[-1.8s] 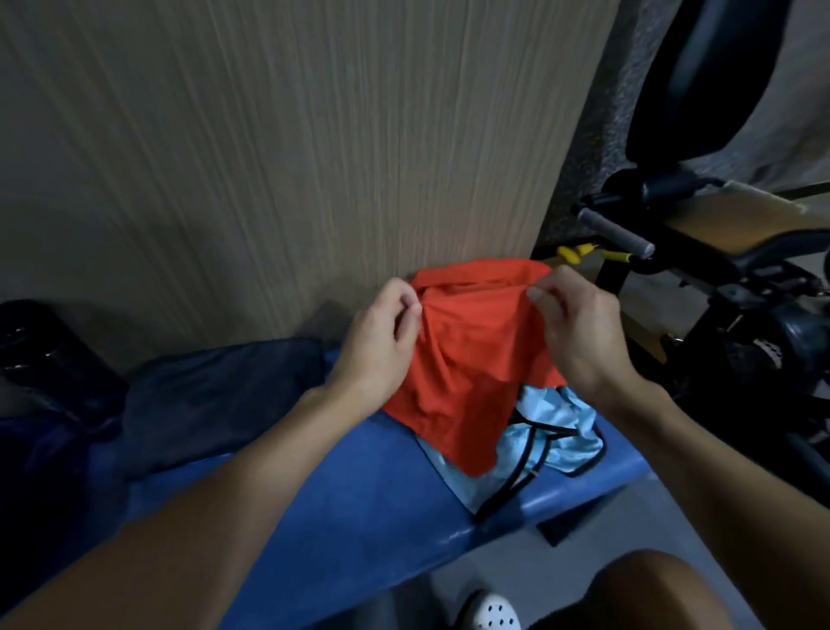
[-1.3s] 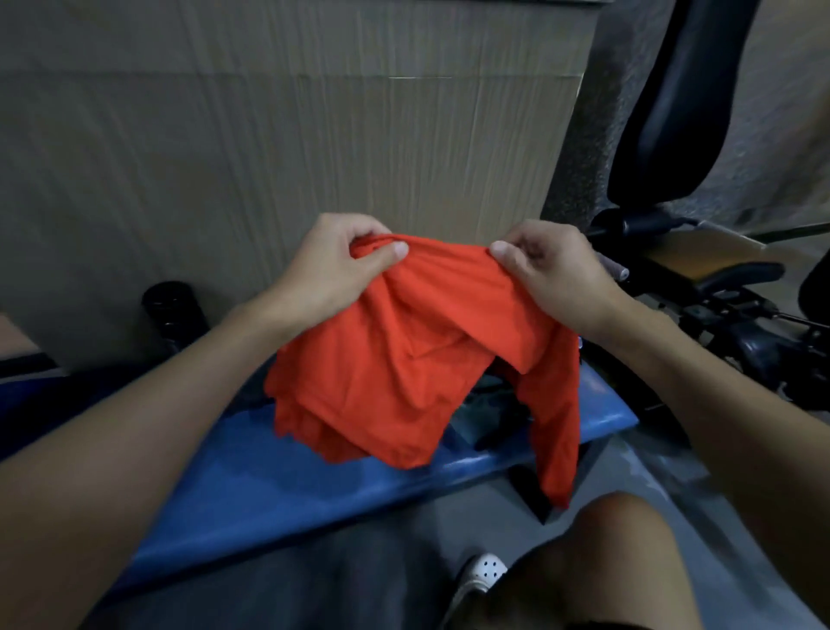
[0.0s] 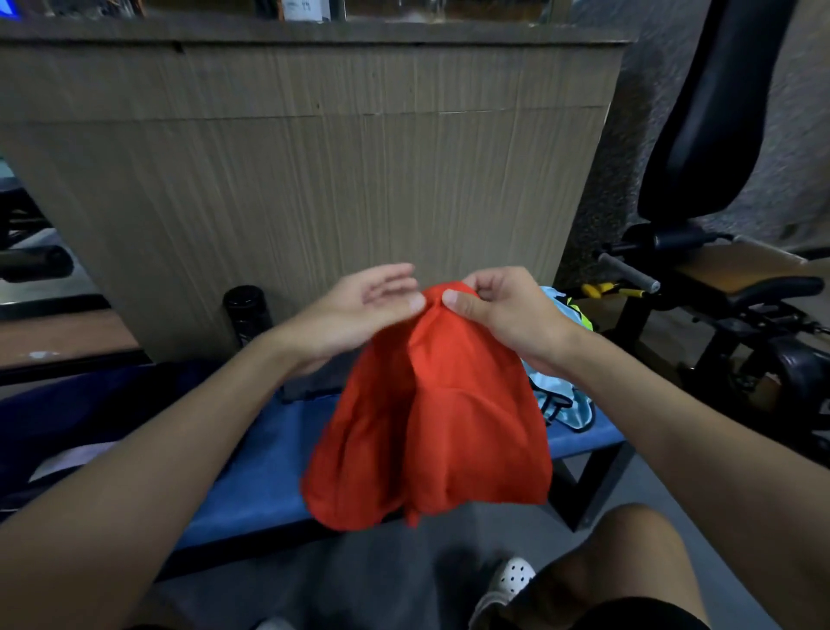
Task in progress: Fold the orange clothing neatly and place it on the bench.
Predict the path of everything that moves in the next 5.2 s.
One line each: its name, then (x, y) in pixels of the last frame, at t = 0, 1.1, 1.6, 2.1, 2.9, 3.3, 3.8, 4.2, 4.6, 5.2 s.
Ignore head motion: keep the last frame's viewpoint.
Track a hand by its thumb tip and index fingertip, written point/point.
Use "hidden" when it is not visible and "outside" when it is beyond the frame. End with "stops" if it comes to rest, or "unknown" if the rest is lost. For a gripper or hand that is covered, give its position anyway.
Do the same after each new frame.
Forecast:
orange T-shirt: (431, 409) (464, 410) (430, 414) (444, 435) (398, 416) (407, 427) (410, 429) (417, 426) (432, 417) (442, 431)
left hand: (421, 304)/(417, 276) (453, 300)/(449, 305) (404, 280)/(417, 280) (400, 264)/(415, 269) (365, 251)/(368, 268) (349, 284)/(346, 291) (331, 276)/(303, 308) (331, 272)/(293, 307) (354, 259)/(318, 298) (440, 273)/(418, 317)
right hand: (442, 297)/(450, 311) (478, 270)/(477, 286) (471, 287)/(471, 294) (442, 303)/(445, 304) (461, 368)/(478, 376) (506, 325)/(501, 337) (519, 320)/(512, 322) (533, 291)/(536, 305) (534, 282)/(544, 290) (447, 301)/(447, 296)

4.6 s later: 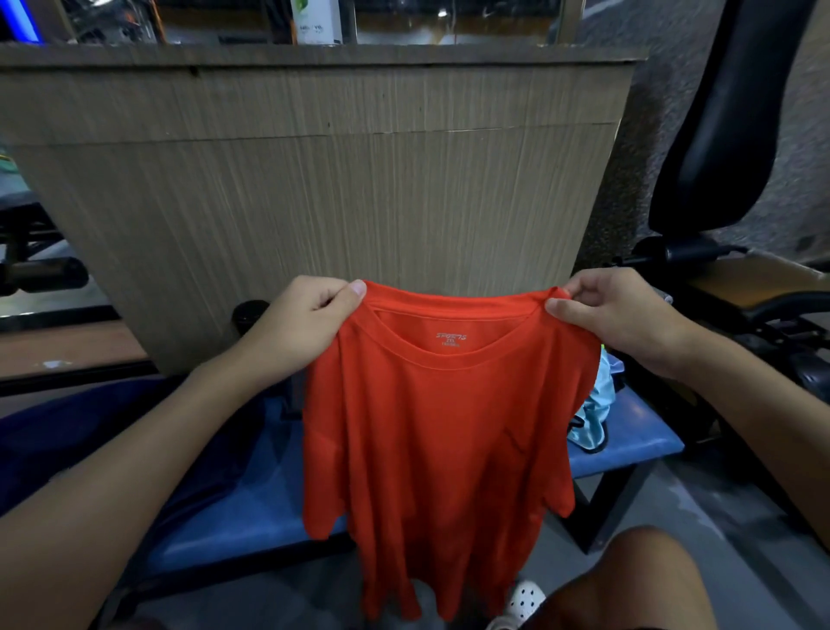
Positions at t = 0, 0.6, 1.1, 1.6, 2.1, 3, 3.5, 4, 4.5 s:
orange T-shirt: (441, 442) (451, 456) (434, 452) (436, 453) (470, 429) (451, 405) (478, 358) (505, 376) (496, 385)
left hand: (363, 280)/(327, 320) (449, 294)/(427, 339) (450, 321)/(448, 317) (433, 331)/(446, 320) (415, 360)/(426, 351) (400, 286)/(386, 278) (510, 250)/(508, 232) (525, 328)/(520, 317) (475, 376)/(473, 368)
right hand: (545, 303)/(555, 312) (457, 323)/(457, 318) (456, 339)/(426, 307) (449, 335)/(456, 323) (462, 295)/(462, 285) (536, 280)/(543, 283) (583, 281)/(592, 286) (562, 322)/(567, 312) (512, 368)/(506, 354)

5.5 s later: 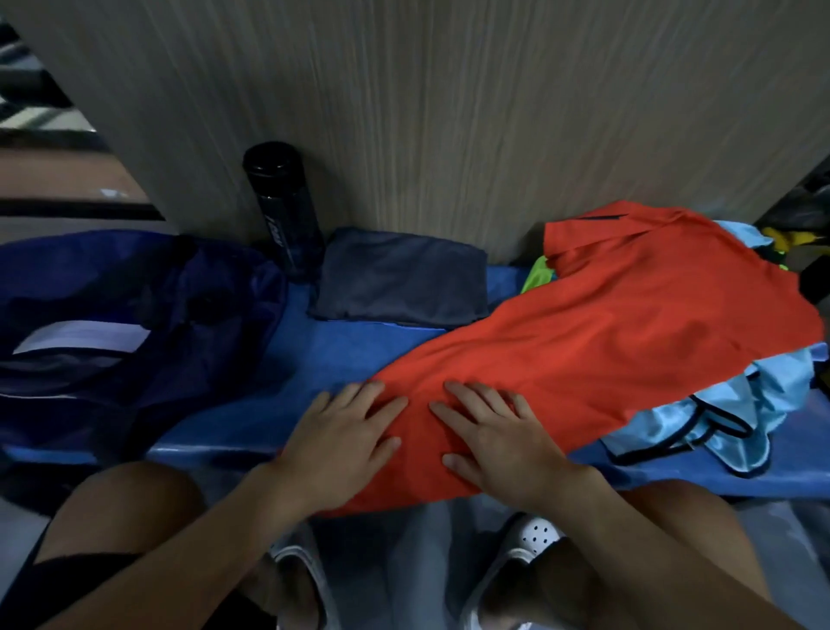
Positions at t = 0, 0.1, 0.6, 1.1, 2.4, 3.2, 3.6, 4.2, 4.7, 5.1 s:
orange T-shirt: (584, 351) (569, 350) (526, 354) (515, 356) (527, 351) (511, 357) (511, 355) (516, 358) stops
left hand: (394, 439)/(396, 408) (387, 423)/(397, 383) (354, 397)/(345, 394) (351, 421)/(350, 413) (340, 381)/(327, 352) (316, 363)/(329, 356) (336, 389)/(329, 401) (334, 378)/(346, 374) (368, 403)/(358, 407) (353, 372)/(350, 374)
right hand: (448, 463)/(443, 418) (440, 448)/(440, 410) (397, 388)/(387, 344) (386, 407)/(397, 387) (421, 376)/(415, 347) (383, 398)/(382, 387) (395, 412)/(382, 403) (393, 412)/(389, 406) (407, 436)/(402, 433) (423, 436)/(415, 428)

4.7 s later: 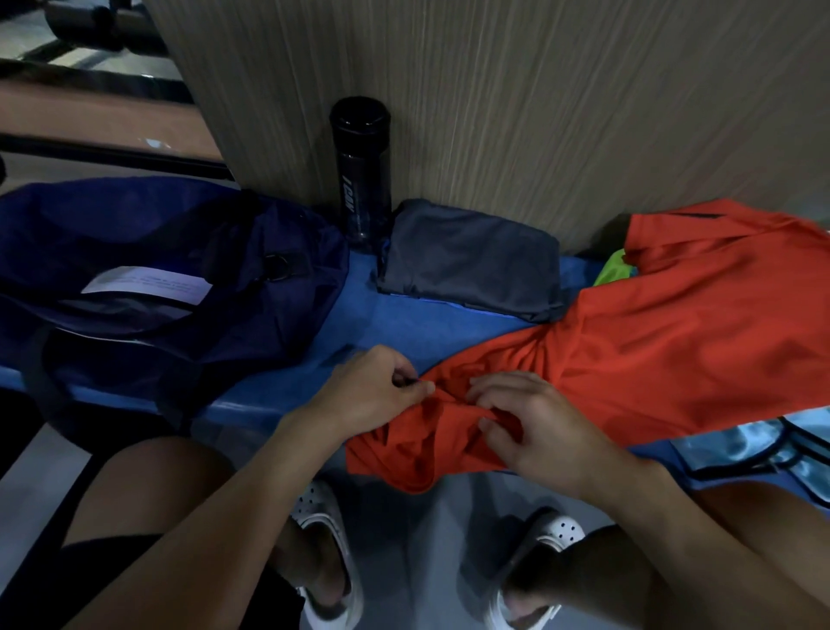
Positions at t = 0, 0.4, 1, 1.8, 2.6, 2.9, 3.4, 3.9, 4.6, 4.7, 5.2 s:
orange T-shirt: (610, 361) (619, 360) (609, 360) (643, 335) (614, 347) (614, 358) (607, 370) (589, 408) (564, 378) (567, 378) (610, 381)
left hand: (437, 384)/(423, 386) (426, 350)/(425, 352) (413, 332)/(417, 341) (426, 250)/(400, 252) (425, 370)/(433, 354) (414, 413)/(426, 372) (432, 383)/(430, 358) (433, 345)/(427, 332) (465, 392)/(464, 348) (462, 403)/(464, 355) (699, 281)/(698, 245)
right hand: (481, 423)/(474, 419) (500, 425)/(489, 416) (496, 420)/(485, 412) (457, 294)/(455, 298) (511, 411)/(520, 390) (516, 449)/(520, 416) (542, 421)/(551, 404) (550, 344)/(551, 324) (550, 400)/(565, 375) (549, 398)/(567, 379) (771, 323)/(785, 313)

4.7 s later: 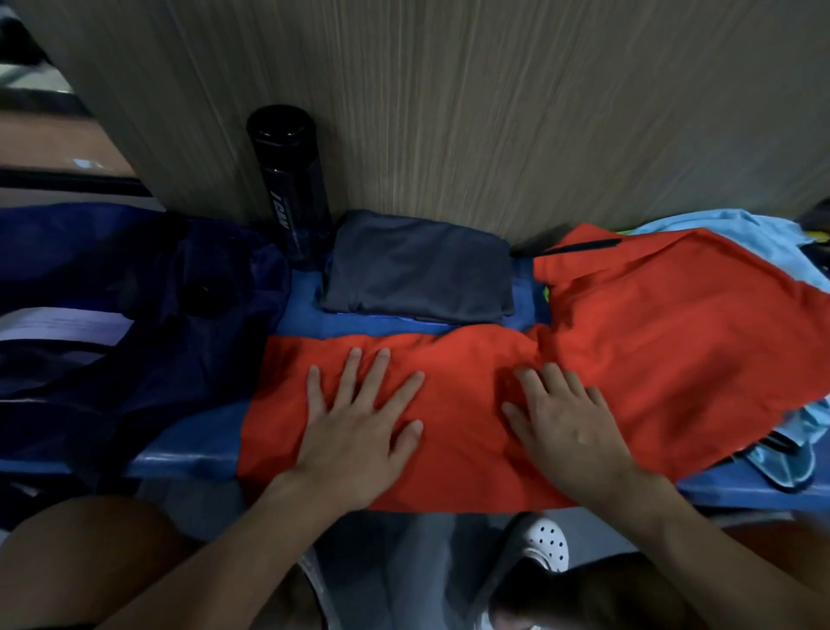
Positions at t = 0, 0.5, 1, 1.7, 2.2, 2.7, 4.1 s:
orange T-shirt: (525, 387) (568, 386) (617, 371) (658, 379) (641, 373) (639, 375) (613, 403)
left hand: (419, 425)/(419, 373) (644, 278)/(641, 241) (694, 256)/(680, 240) (715, 279)/(703, 227) (676, 261)/(656, 253) (644, 248)/(661, 241) (656, 343)/(645, 313)
right hand: (509, 410)/(526, 387) (717, 315)/(729, 303) (806, 303)/(811, 303) (798, 311)/(822, 278) (713, 265)/(706, 235) (676, 266)/(666, 230) (719, 338)/(752, 303)

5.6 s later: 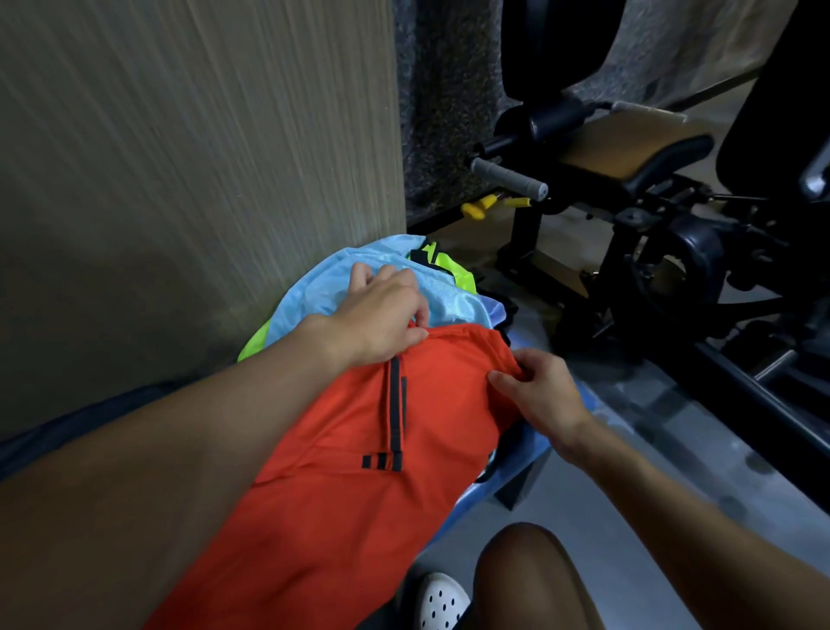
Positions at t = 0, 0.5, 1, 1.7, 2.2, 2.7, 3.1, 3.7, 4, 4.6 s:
orange T-shirt: (350, 487) (330, 502) (181, 614) outside (159, 615) outside outside outside (211, 592) (241, 575)
left hand: (432, 325)/(429, 321) (393, 323)/(398, 322) (220, 470)/(246, 458) (209, 547)/(217, 485) outside outside outside outside outside outside/(176, 592)
right hand: (486, 375)/(494, 371) (507, 379)/(504, 364) (313, 604)/(296, 582) outside/(294, 582) outside outside outside outside (78, 534)/(10, 550) (175, 579)/(152, 572)

